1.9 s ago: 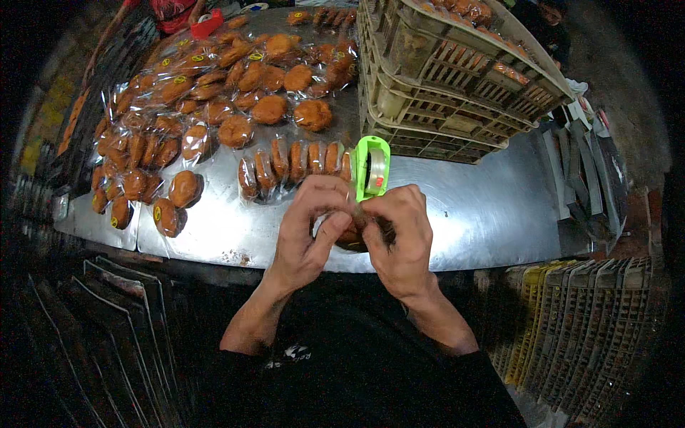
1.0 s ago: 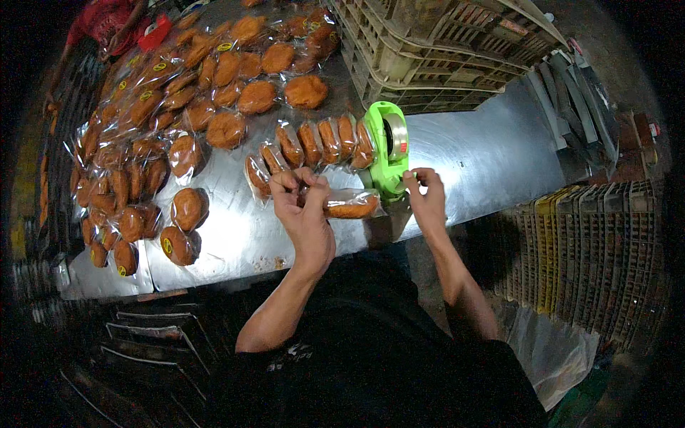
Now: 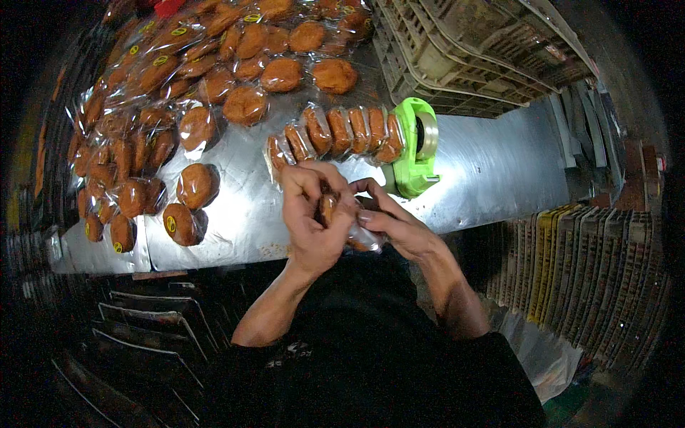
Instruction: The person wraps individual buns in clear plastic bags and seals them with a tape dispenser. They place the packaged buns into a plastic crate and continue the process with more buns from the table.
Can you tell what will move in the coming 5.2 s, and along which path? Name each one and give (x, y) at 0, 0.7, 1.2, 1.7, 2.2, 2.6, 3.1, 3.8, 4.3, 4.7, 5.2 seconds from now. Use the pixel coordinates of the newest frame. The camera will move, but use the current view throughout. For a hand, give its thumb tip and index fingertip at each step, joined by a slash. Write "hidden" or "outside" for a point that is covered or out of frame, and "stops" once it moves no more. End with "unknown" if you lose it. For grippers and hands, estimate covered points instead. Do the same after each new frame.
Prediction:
bagged bun with yellow sticker: (245, 106) (245, 106) (245, 106) (245, 106) (245, 106) (245, 106) (241, 110) (275, 131) (404, 175) (483, 205) (457, 211)
bunch of wrapped buns: (309, 139) (301, 138) (266, 100) outside outside hidden hidden hidden hidden hidden hidden
left hand: (348, 197)/(325, 191) (317, 171)/(269, 116) (276, 139)/(248, 78) unknown
right hand: (349, 212)/(345, 192) (344, 157)/(308, 107) (303, 101)/(269, 59) unknown

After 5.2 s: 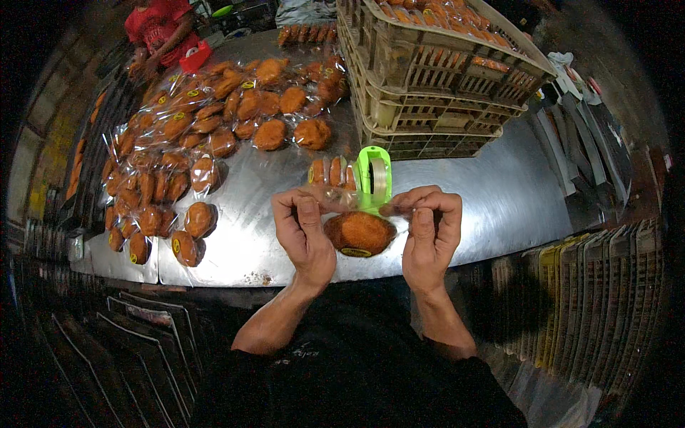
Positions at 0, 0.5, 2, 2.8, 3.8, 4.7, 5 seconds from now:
bagged bun with yellow sticker: (360, 233) (333, 240) (330, 216) (312, 228) (300, 182) stops
bagged bun with yellow sticker: (312, 134) (312, 134) (312, 134) (312, 134) (295, 137) (335, 209) (350, 207)
left hand: (309, 198)/(312, 199) (316, 208)/(322, 214) (314, 190)/(295, 195) (299, 196)/(286, 190) (292, 149)/(274, 117) (290, 185)/(305, 188) (316, 196)/(291, 176)
right hand: (419, 205)/(417, 203) (355, 210)/(363, 191) (381, 200)/(387, 205) (314, 207)/(322, 202) (308, 143)/(303, 132) (385, 187)/(384, 185) (387, 168)/(380, 167)

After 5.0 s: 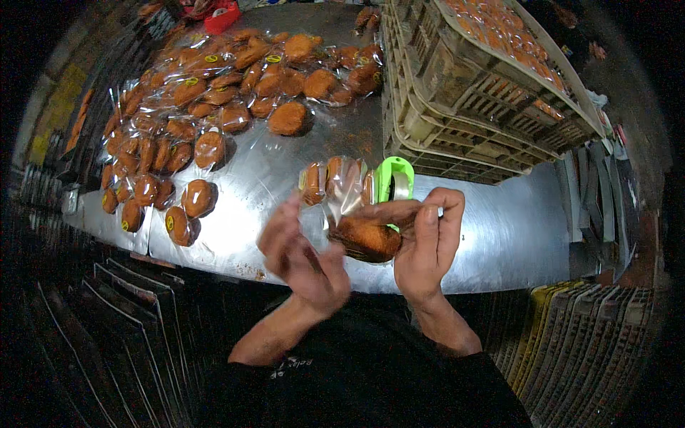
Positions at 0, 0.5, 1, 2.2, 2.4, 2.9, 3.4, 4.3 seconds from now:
bagged bun with yellow sticker: (367, 238) (349, 237) (317, 262) (342, 234) (340, 236) (341, 234) (353, 251) (292, 187)
left hand: (336, 233)/(310, 202) (333, 221)/(338, 218) (322, 231)/(310, 199) (334, 204)/(311, 204) (332, 208)/(310, 208) (335, 206)/(315, 206) (348, 224)/(328, 223) (302, 189)/(285, 171)
right hand: (421, 210)/(412, 204) (337, 243)/(361, 199) (331, 243)/(334, 233) (402, 244)/(407, 255) (394, 246)/(394, 259) (395, 245)/(398, 255) (375, 263)/(377, 268) (349, 220)/(363, 178)

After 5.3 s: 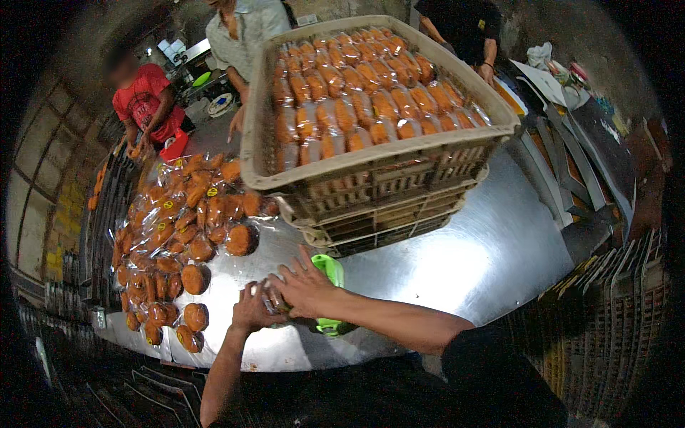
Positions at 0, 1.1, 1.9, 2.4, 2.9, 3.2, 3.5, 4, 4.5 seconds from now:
bunch of wrapped buns: (278, 300) (290, 320) (290, 320) (290, 320) (290, 320) (290, 320) hidden hidden hidden
stack of beige crates filled with buns: (372, 139) (408, 150) (490, 261) (513, 303) hidden hidden hidden hidden (470, 378)
left hand: (287, 321)/(262, 281) (265, 302)/(239, 265) (339, 214)/(316, 198) (414, 219)/(399, 201) unknown
right hand: (288, 304)/(275, 276) (468, 213)/(455, 210) unknown

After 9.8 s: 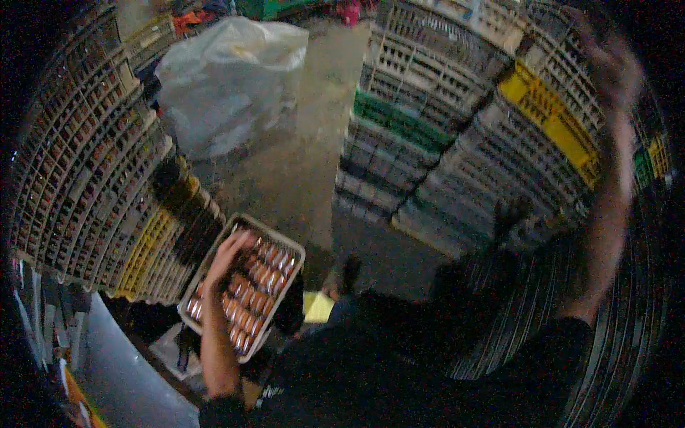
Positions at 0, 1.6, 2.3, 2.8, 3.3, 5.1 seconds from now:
empty beige plastic crate: (482, 16) (142, 248) outside outside outside hidden
left hand: (240, 237)/(245, 236) outside outside outside outside unknown
right hand: (542, 25)/(575, 7) outside outside outside outside unknown

